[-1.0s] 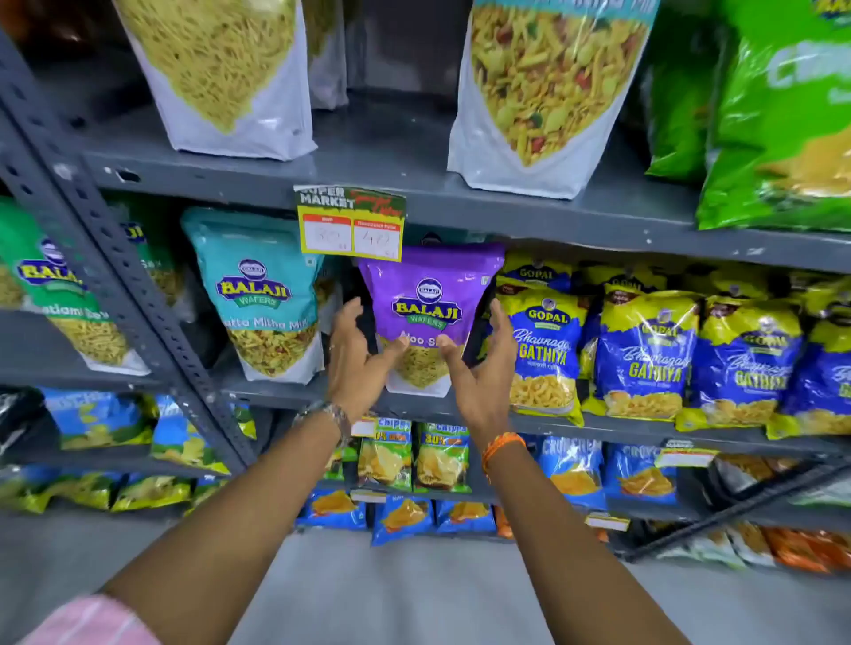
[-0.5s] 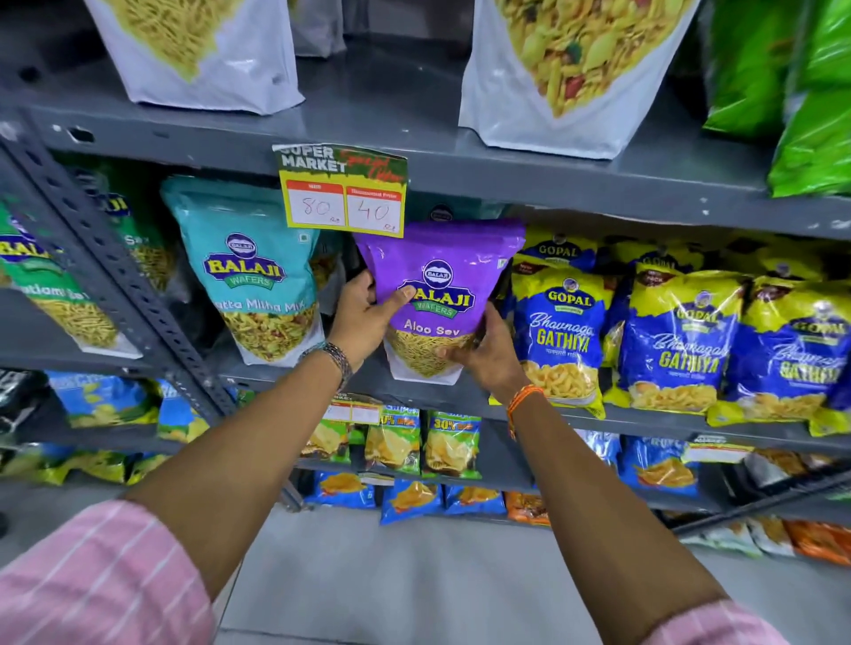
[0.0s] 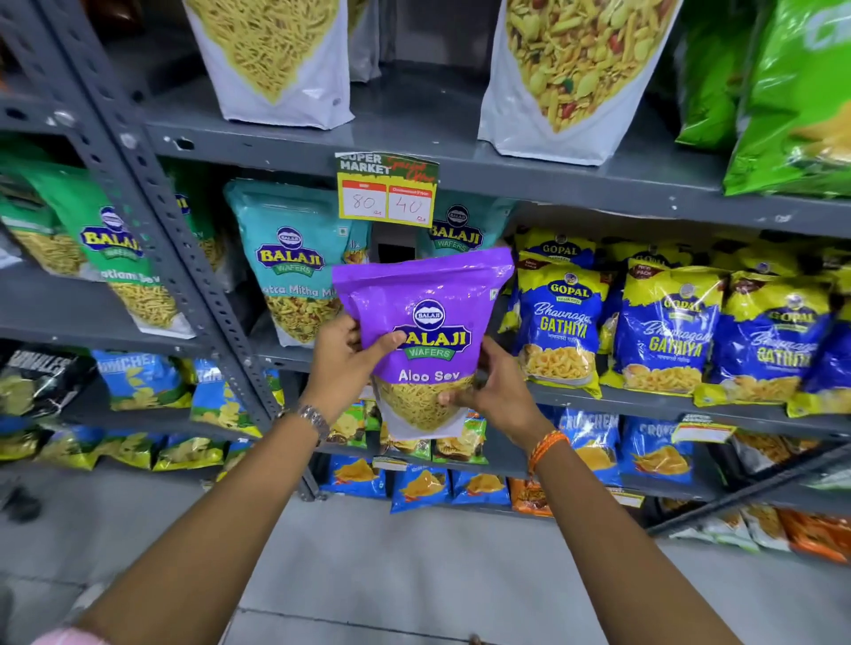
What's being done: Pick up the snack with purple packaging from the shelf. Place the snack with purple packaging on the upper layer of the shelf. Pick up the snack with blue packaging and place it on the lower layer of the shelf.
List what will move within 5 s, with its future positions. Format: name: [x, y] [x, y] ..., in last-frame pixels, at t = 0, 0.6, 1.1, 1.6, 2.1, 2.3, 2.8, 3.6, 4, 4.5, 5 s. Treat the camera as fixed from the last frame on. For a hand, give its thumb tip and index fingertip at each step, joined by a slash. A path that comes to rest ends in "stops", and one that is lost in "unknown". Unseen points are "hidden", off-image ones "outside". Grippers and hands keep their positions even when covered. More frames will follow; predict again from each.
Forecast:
purple Balaji Aloo Sev pouch: [424, 343] [351, 117] outside outside outside stops
teal-blue Balaji Khatta Mitha Mix pouch: [574, 53] [574, 53] [574, 53] [574, 53] [574, 53] outside outside [479, 319] [457, 305] [453, 283] [466, 270]
left hand: [402, 339]/[392, 325] [271, 14]/outside outside outside [521, 13]/outside [576, 70]/outside [622, 91]/[550, 7] [486, 405]/[431, 349] [460, 367]/[414, 322] [453, 345]/[411, 308] [402, 333]/[364, 309]
right hand: [437, 401]/[453, 344] [410, 222]/[442, 112] outside outside outside outside outside [478, 370]/[494, 317] [461, 342]/[476, 306] [452, 322]/[470, 289] [486, 308]/[534, 272]

